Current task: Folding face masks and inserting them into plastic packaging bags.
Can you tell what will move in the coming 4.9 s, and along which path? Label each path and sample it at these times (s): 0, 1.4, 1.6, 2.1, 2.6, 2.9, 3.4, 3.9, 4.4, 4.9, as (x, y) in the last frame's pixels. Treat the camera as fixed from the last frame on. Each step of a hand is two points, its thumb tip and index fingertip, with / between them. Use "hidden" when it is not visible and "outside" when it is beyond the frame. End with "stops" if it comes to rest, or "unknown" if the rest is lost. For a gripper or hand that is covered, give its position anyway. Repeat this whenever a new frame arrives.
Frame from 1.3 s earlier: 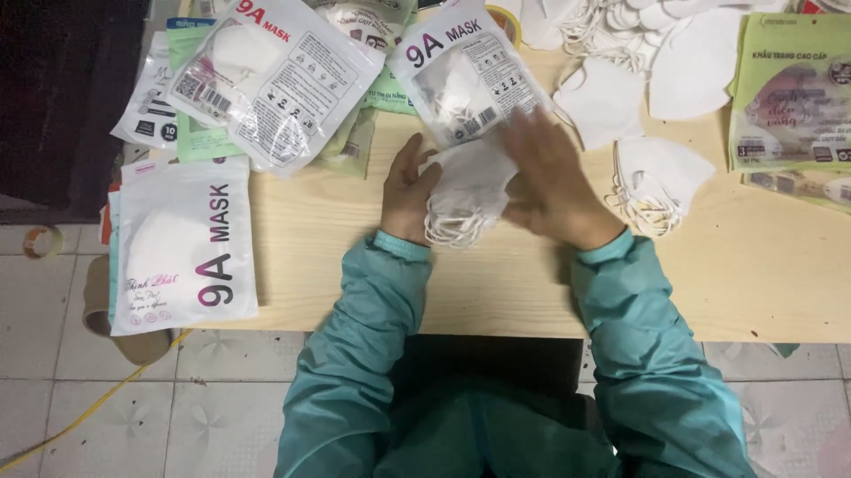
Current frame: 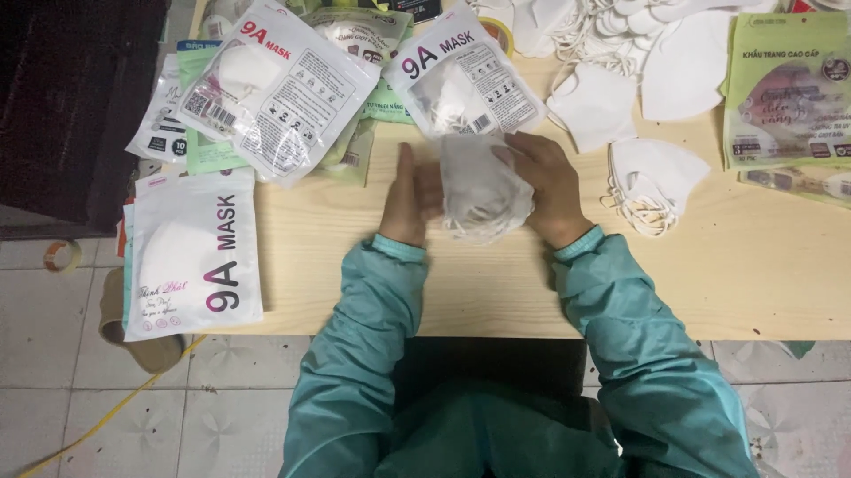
thick stack of white folded masks: (483, 186) (447, 212) (447, 214) (448, 214) stops
left hand: (402, 144)/(448, 158) (416, 158)/(439, 163) (416, 155)/(444, 166) (414, 153)/(446, 173) (417, 155)/(447, 167) stops
right hand: (490, 194)/(495, 150) (460, 226)/(463, 190) (468, 213)/(466, 192) (472, 211)/(468, 190) (468, 213)/(466, 191) (474, 204)/(470, 167) (463, 219)/(461, 188) (462, 219)/(460, 188) (474, 204)/(461, 183) (465, 216)/(459, 189)

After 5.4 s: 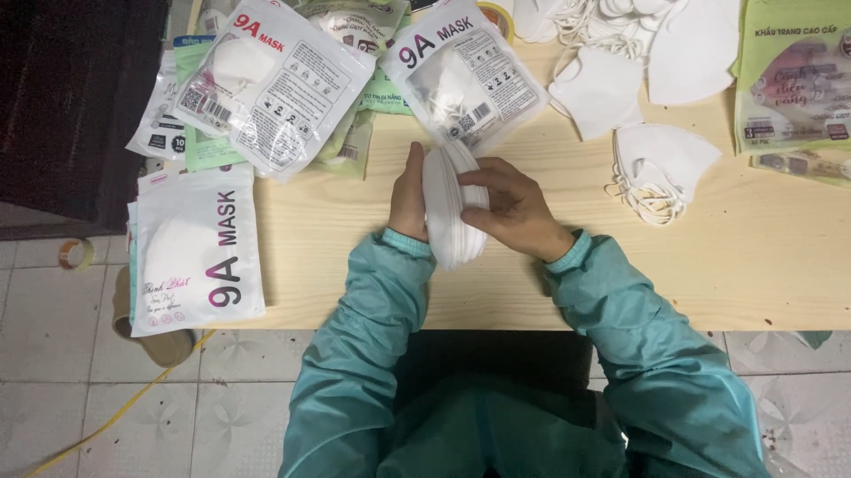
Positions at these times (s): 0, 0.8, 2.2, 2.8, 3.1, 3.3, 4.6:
thick stack of white folded masks: (453, 204) (455, 205) (456, 202) (462, 205) (485, 159) stops
green plastic mask bag: (796, 73) (796, 73) (796, 73) (796, 73) (796, 73) (796, 73) (850, 89)
left hand: (420, 146)/(444, 157) (419, 145)/(443, 158) (422, 146)/(445, 153) (431, 154)/(442, 157) (427, 142)/(440, 154) (491, 187)/(484, 180) (455, 191)/(462, 157)
right hand: (462, 212)/(458, 177) (467, 209)/(459, 178) (459, 218)/(454, 179) (469, 199)/(473, 139) (513, 156)/(537, 111) (511, 163)/(536, 121) (714, 115)/(721, 108)

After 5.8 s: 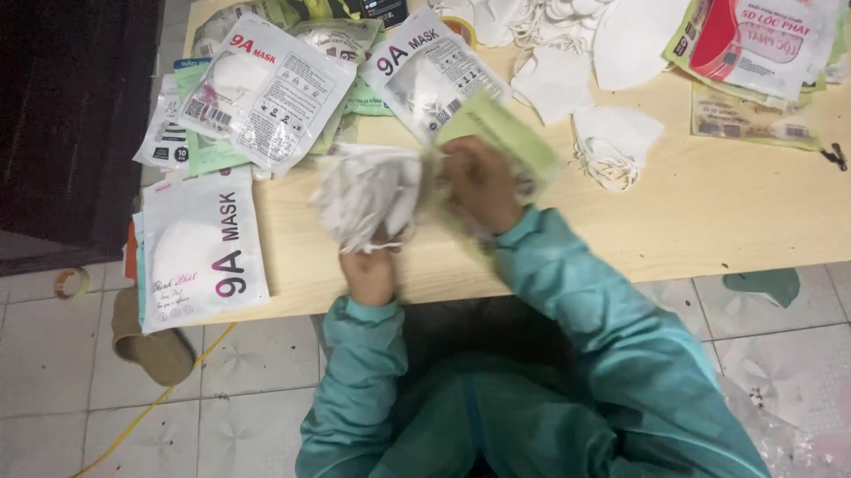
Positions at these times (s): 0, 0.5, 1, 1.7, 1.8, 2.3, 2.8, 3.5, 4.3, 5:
thick stack of white folded masks: (368, 197) (458, 261) (550, 238) (604, 207) (605, 207) (558, 226) (502, 225) (525, 220) (503, 195) (503, 196)
green plastic mask bag: (495, 166) (462, 172) (464, 176) (435, 206) (430, 211) (423, 218) (388, 239) (387, 239) (385, 239) (383, 232)
left hand: (382, 235)/(377, 216) (438, 273)/(438, 260) (492, 219)/(490, 198) (505, 197)/(494, 198) (489, 219)/(485, 208) (476, 255)/(476, 229) (437, 229)/(433, 219) (468, 243)/(446, 221) (466, 245)/(438, 228) (478, 239)/(444, 209)
right hand: (456, 155)/(445, 144) (466, 292)/(438, 244) (535, 248)/(540, 214) (589, 212)/(624, 184) (587, 213)/(621, 186) (552, 241)/(569, 206) (504, 235)/(508, 212) (518, 236)/(526, 200) (501, 199)/(500, 185) (503, 201)/(504, 181)

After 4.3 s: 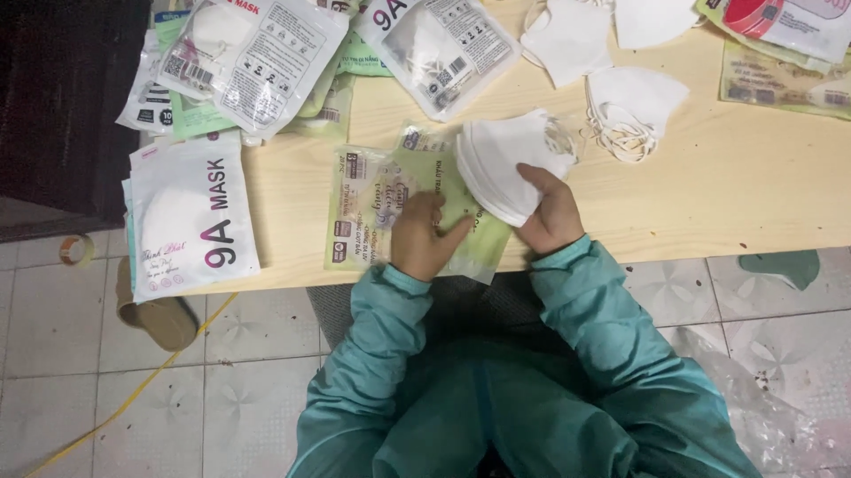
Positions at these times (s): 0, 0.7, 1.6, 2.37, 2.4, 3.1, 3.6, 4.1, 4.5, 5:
thick stack of white folded masks: (512, 165) (512, 166) (509, 167) (450, 201) (450, 201) (417, 242) (433, 266) (303, 248) (300, 222) (316, 210)
green plastic mask bag: (386, 210) (383, 202) (383, 200) (387, 200) (385, 199) (438, 238) (453, 260) (304, 231) (305, 210) (323, 197)
left hand: (471, 218)/(442, 199) (484, 211)/(449, 178) (451, 200)/(438, 176) (388, 192)/(386, 181) (390, 192)/(385, 177) (525, 245)/(534, 234) (434, 267)/(424, 249) (293, 257)/(273, 248) (299, 242)/(203, 255) (348, 236)/(325, 222)
right hand: (510, 168)/(509, 153) (512, 171)/(514, 149) (508, 178)/(515, 153) (449, 211)/(458, 185) (449, 213)/(459, 185) (445, 214)/(436, 205) (474, 190)/(466, 187) (491, 186)/(525, 134) (498, 197)/(512, 153) (501, 200)/(514, 171)

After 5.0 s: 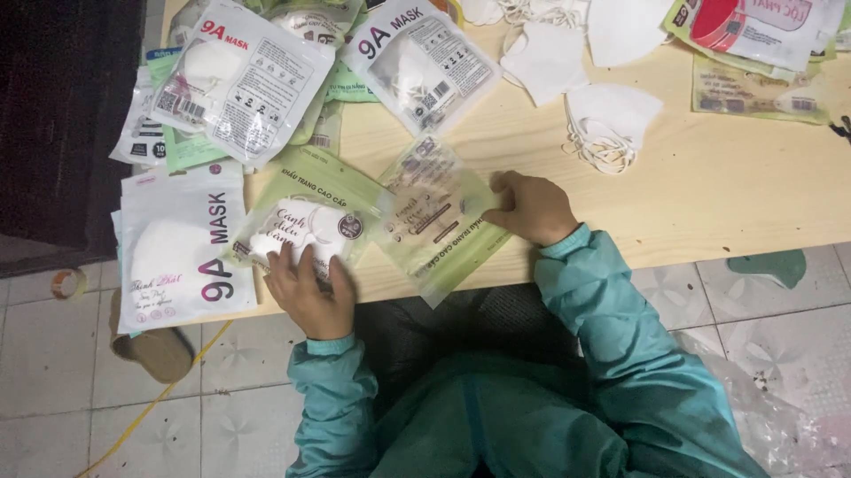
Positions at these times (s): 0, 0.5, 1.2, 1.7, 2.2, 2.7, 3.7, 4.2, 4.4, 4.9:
green plastic mask bag: (439, 219) (433, 217) (753, 21) outside stops
few white folded masks: (544, 61) (544, 61) (544, 61) (544, 61) (537, 56) (509, 127) (476, 128) (488, 143) (487, 124) (488, 133)
left hand: (336, 260)/(313, 248) (451, 274)/(441, 248) (483, 191)/(481, 176) (483, 147)/(485, 148) (483, 147)/(488, 148) (431, 111)/(448, 107) (429, 131)/(427, 126) (450, 126)/(448, 111) (431, 122)/(426, 107) (509, 158)/(487, 118)
right hand: (485, 217)/(496, 189) (465, 233)/(482, 192) (768, 72)/(781, 79) (545, 77)/(589, 46) (568, 55)/(575, 44) (509, 102)/(508, 81) (488, 103)/(487, 92) (488, 113)/(483, 108) (503, 93)/(498, 80) (483, 117)/(478, 96)

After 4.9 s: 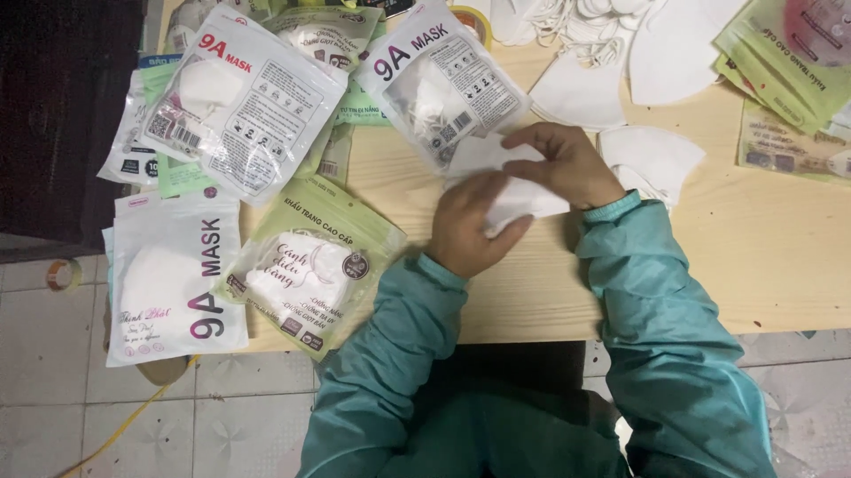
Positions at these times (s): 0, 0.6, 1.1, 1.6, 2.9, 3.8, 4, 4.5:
few white folded masks: (512, 183) (499, 175) (509, 196) (509, 209) (465, 175) (495, 202) (500, 199) (488, 202)
white folded mask: (577, 89) (577, 89) (577, 89) (577, 89) (532, 166) (503, 194) (507, 192) (491, 198)
small stack of white folded masks: (652, 163) (652, 163) (652, 163) (652, 163) (652, 163) (652, 163) (652, 163) (625, 162)
left hand: (533, 216)/(513, 172) (445, 167)/(450, 156) (451, 164)/(461, 159) (478, 176)/(484, 160) (437, 167)/(440, 148) (468, 169)/(472, 152) (466, 169)/(468, 150) (460, 170)/(456, 155)
right hand: (507, 164)/(503, 139) (543, 116)/(548, 101) (517, 165)/(517, 143) (498, 179)/(498, 167) (564, 135)/(551, 117) (538, 161)/(525, 143) (637, 127)/(647, 108) (622, 151)/(638, 147)

